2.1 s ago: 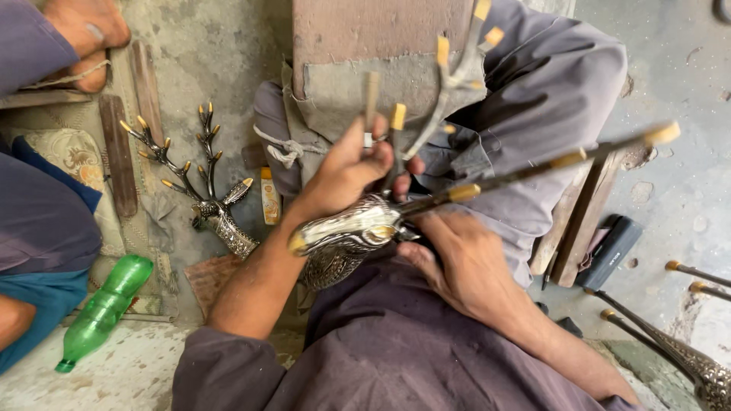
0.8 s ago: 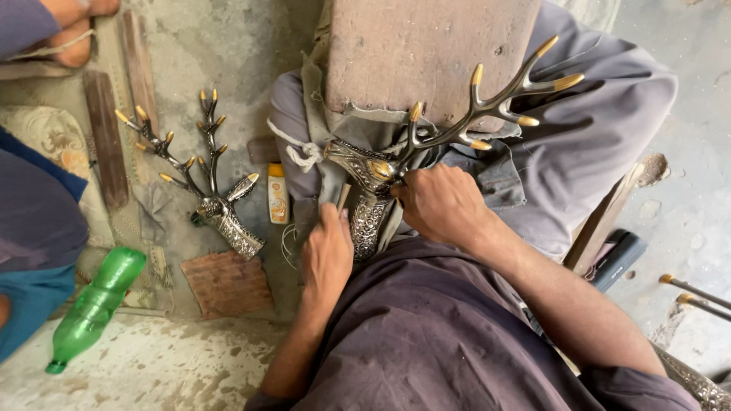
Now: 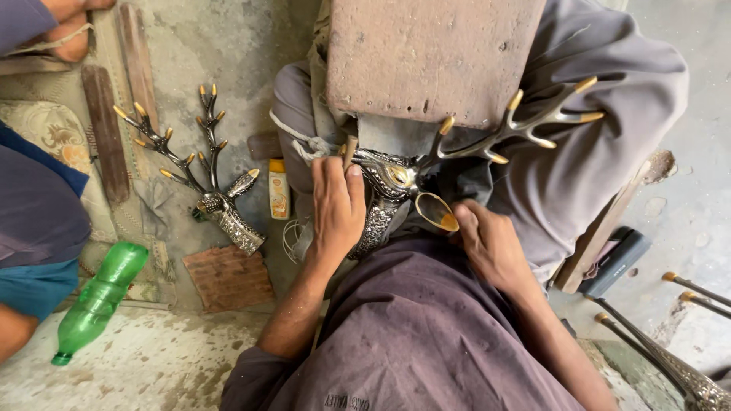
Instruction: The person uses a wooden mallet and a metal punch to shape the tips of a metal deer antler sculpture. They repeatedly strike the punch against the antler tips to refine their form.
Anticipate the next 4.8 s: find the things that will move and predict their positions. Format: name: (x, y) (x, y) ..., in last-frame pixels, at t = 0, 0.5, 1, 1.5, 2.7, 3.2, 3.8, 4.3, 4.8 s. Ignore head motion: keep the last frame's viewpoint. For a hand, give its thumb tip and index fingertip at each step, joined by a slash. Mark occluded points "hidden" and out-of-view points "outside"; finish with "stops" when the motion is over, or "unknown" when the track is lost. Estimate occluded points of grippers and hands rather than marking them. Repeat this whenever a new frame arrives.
metal deer head sculpture with gold-tipped antlers: (416, 175) (420, 192) stops
metal punch: (349, 152) (346, 168) (439, 99) (568, 106) (557, 124) (523, 119) (539, 114) (513, 117) (489, 121)
flat wooden mallet: (606, 270) (606, 270) (606, 270) hidden (698, 193) (716, 204) outside (643, 210) (663, 201)
left hand: (356, 168)/(347, 167) (359, 181)/(353, 173) (463, 126)/(445, 106) (542, 131)/(574, 91) (530, 113)/(571, 109) (515, 132)/(554, 101) (514, 125)/(554, 98) (500, 125)/(536, 109) (493, 134)/(511, 110)
right hand: (454, 211)/(458, 216) (552, 187)/(548, 186) (580, 212)/(598, 216) (553, 192)/(581, 197) (640, 211)/(667, 196) (719, 201)/(730, 186) (672, 207)/(706, 204) (637, 215)/(670, 208) (637, 191)/(674, 188)

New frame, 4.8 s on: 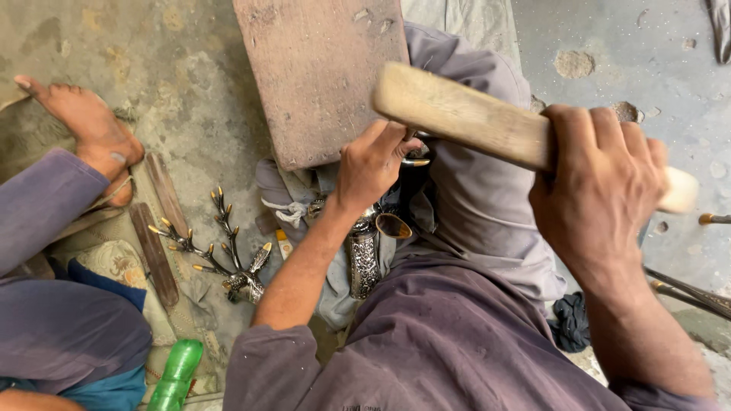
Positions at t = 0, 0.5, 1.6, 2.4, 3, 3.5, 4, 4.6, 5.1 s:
metal punch: (408, 134) (421, 130) (414, 146) (407, 141) (420, 140) (411, 148) (406, 146) (409, 150) (416, 158)
flat wooden mallet: (535, 139) (535, 145) (535, 170) (532, 158) (545, 171) (535, 162) (546, 170) (548, 165) (519, 180)
left hand: (419, 143)/(417, 119) (407, 141)/(422, 120) (414, 153)/(414, 130) (414, 160)/(407, 131) (413, 160)/(418, 137) (406, 162)/(411, 137) (400, 156)/(406, 137) (403, 166)/(403, 143) (394, 166)/(410, 150)
right hand: (536, 141)/(555, 127) (523, 170)/(555, 149) (542, 175)/(560, 166) (546, 167)/(544, 121) (543, 195)/(560, 161) (546, 188)/(551, 152) (552, 211)/(566, 169) (525, 192)/(542, 147) (519, 194)/(541, 150)

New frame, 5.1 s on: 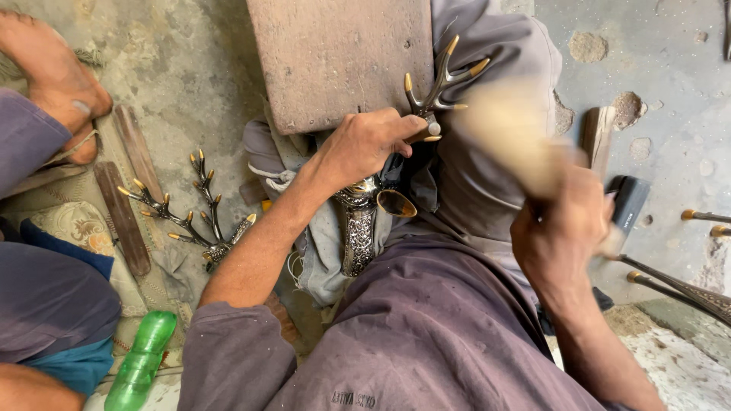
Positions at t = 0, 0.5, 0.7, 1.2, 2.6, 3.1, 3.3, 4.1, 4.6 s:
metal punch: (427, 131) (414, 125) (419, 130) (434, 143) (401, 140) (379, 146) (376, 147) (365, 148) hidden
flat wooden mallet: (539, 162) (590, 128) (559, 147) (548, 162) (527, 173) (504, 145) (520, 160) (530, 142) (517, 162)
left hand: (402, 139)/(422, 122) (405, 146)/(412, 118) (406, 149)/(412, 122) (400, 148)/(425, 139) (379, 146)/(396, 132) (386, 159)/(381, 137) (389, 158)/(383, 136) (379, 157)/(365, 137) (385, 164)/(378, 142)
right hand: (536, 177)/(569, 131) (537, 178)/(566, 132) (537, 178)/(546, 137) (534, 194)/(565, 154) (542, 182)/(534, 150) (512, 155)/(526, 125) (511, 154)/(514, 125) (547, 168)/(549, 127) (517, 149)/(503, 124)

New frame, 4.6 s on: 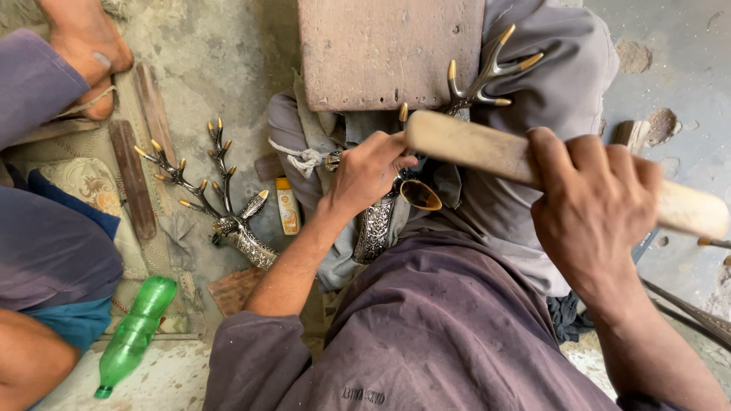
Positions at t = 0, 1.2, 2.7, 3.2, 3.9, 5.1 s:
metal punch: hidden (364, 141) (399, 138) (380, 94) (414, 107) (401, 113)
flat wooden mallet: (562, 171) (483, 63) (511, 93) (580, 67) (585, 56) (551, 64)
left hand: (415, 157)/(412, 133) (385, 141)/(365, 145) (412, 159)/(398, 135) (405, 105)/(387, 90) (421, 120)/(414, 92) (416, 127)/(403, 102)
right hand: (563, 158)/(554, 130) (430, 62)/(411, 45) (537, 116)/(525, 90) (620, 98)/(601, 43) (606, 112)/(602, 59) (588, 96)/(563, 59)

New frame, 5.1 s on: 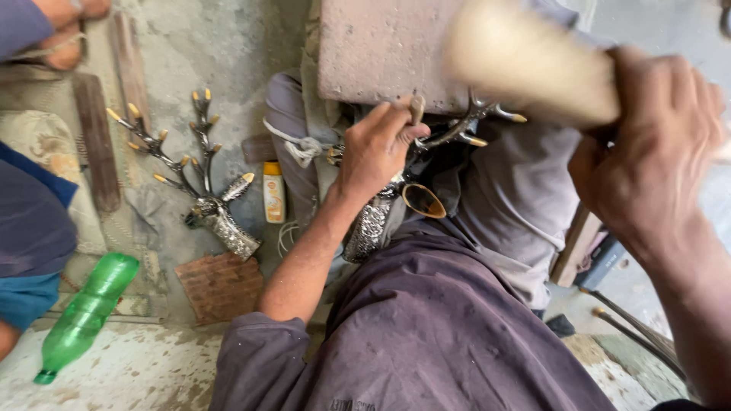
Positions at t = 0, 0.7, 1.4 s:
metal punch: (416, 112) (402, 114) (404, 126)
flat wooden mallet: (583, 85) (540, 72) (574, 87)
left hand: (429, 128)/(419, 101) (424, 126)/(409, 117) (437, 128)/(422, 126)
right hand: (613, 122)/(599, 81) (583, 100)/(575, 56) (638, 132)/(624, 78)

